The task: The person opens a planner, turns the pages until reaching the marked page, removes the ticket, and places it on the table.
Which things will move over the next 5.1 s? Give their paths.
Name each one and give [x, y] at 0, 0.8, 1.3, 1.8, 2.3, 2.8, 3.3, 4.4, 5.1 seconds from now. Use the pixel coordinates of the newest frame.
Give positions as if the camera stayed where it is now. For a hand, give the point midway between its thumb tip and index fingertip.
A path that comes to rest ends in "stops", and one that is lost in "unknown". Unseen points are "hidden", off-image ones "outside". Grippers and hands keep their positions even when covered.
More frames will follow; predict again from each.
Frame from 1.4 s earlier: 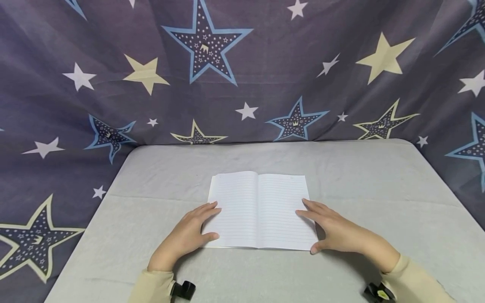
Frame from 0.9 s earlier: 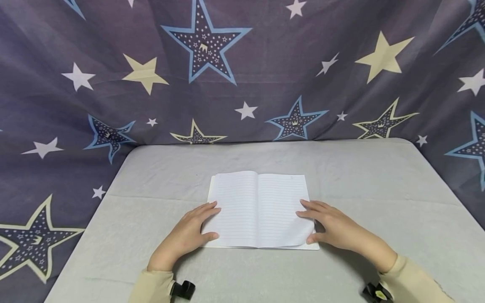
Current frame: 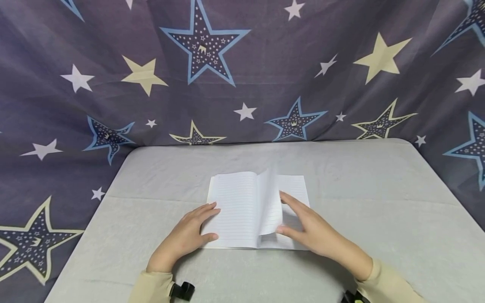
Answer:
left hand: [214, 222] [200, 216] [214, 217] stops
right hand: [273, 209] [246, 231] [248, 235] [278, 228] [297, 232] [292, 220] [286, 207] [244, 237] [253, 220]

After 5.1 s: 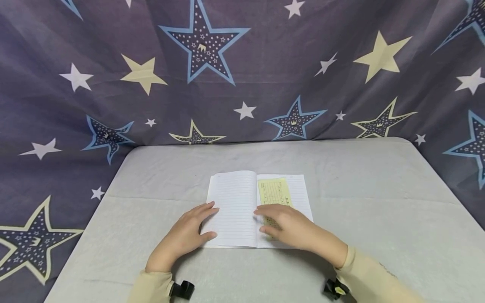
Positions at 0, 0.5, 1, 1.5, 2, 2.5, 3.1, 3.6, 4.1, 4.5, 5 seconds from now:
yellow paper ticket: [276, 200] [276, 200] [277, 209] [277, 209] [291, 202] [329, 191] [335, 189] stops
right hand: [253, 219] [273, 188] [271, 182] [272, 184] [291, 171] [324, 158] [331, 162] [331, 165] [315, 195] [303, 217] [301, 221]

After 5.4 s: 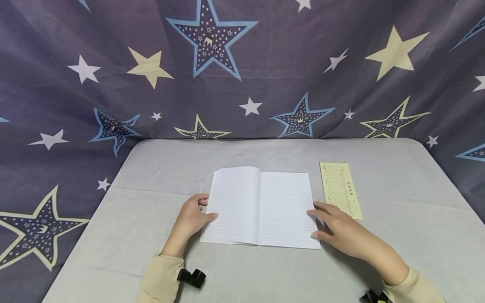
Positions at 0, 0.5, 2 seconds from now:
lined planner notebook: [260, 208] [260, 208] [286, 208]
left hand: [207, 204] [206, 204] [295, 193]

